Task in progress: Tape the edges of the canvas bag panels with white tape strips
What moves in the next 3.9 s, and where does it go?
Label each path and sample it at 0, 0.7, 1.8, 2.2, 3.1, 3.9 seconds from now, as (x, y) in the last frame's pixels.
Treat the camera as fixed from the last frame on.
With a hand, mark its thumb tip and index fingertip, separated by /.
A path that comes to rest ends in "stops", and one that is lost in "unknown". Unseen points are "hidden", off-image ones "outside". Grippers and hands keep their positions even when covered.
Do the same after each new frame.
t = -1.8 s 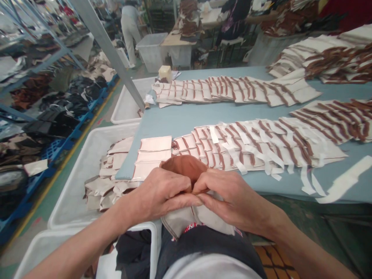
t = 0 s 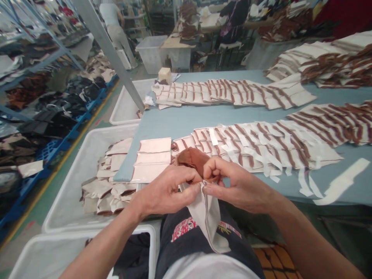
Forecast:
cream canvas bag panel with brown lining: (201, 198) (202, 198) (198, 196) (200, 193) (193, 190) (199, 191)
left hand: (198, 186)/(194, 196) (202, 185)/(191, 201) (199, 190)/(195, 203) (198, 186)/(193, 201) (187, 175)/(189, 182) (194, 183)/(201, 182)
right hand: (204, 187)/(207, 183) (207, 191)/(208, 192) (201, 187)/(201, 192) (201, 182)/(204, 189) (196, 177)/(192, 174) (203, 186)/(210, 188)

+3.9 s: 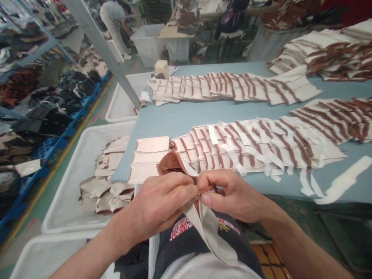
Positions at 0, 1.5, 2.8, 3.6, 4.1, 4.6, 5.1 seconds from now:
cream canvas bag panel with brown lining: (198, 206) (196, 213) (193, 207) (201, 188) (203, 185) (204, 182) (196, 178)
white tape strip: (235, 159) (235, 159) (235, 159) (235, 159) (235, 159) (231, 149) (230, 151)
left hand: (192, 198)/(199, 196) (199, 198)/(182, 210) (174, 186)/(164, 203) (187, 178)/(183, 194) unknown
right hand: (202, 199)/(210, 201) (200, 192)/(203, 205) (204, 172)/(208, 178) (201, 161)/(204, 167) (225, 167)/(223, 173) (230, 153)/(232, 155) (228, 151)/(229, 156)

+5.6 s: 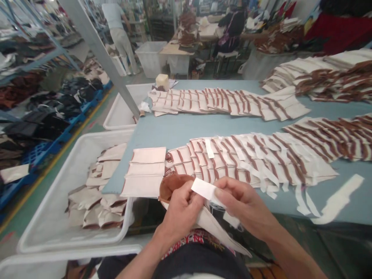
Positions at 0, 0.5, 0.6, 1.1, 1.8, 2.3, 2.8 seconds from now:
cream canvas bag panel with brown lining: (201, 215) (190, 238) (188, 242) (197, 263) (204, 245) (190, 238) (193, 239)
white tape strip: (213, 195) (196, 210) (187, 211) (191, 245) (242, 237) (203, 233) (206, 238)
left hand: (203, 190)/(201, 200) (196, 206)/(191, 219) (194, 209)/(189, 222) (201, 218)/(195, 232) (195, 216)/(192, 239) (184, 210)/(196, 231) (196, 227)/(201, 232)
right hand: (215, 188)/(216, 200) (194, 205)/(205, 212) (195, 205)/(197, 204) (203, 231)/(194, 240) (236, 222)/(237, 236) (208, 222)/(205, 231) (214, 229)/(213, 241)

